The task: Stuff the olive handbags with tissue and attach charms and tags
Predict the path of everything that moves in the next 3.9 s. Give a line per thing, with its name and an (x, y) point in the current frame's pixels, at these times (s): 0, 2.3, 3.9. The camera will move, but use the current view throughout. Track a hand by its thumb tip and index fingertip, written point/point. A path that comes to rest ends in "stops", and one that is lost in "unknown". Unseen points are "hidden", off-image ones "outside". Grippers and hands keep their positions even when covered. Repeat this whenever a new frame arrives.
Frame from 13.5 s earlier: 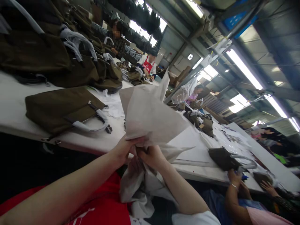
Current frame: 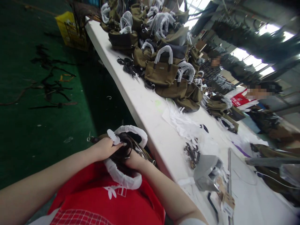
olive handbag with white-wrapped handles: (124, 153) (183, 150) (182, 151)
left hand: (124, 142)/(121, 144) (172, 148)/(170, 152) (171, 144)/(178, 138)

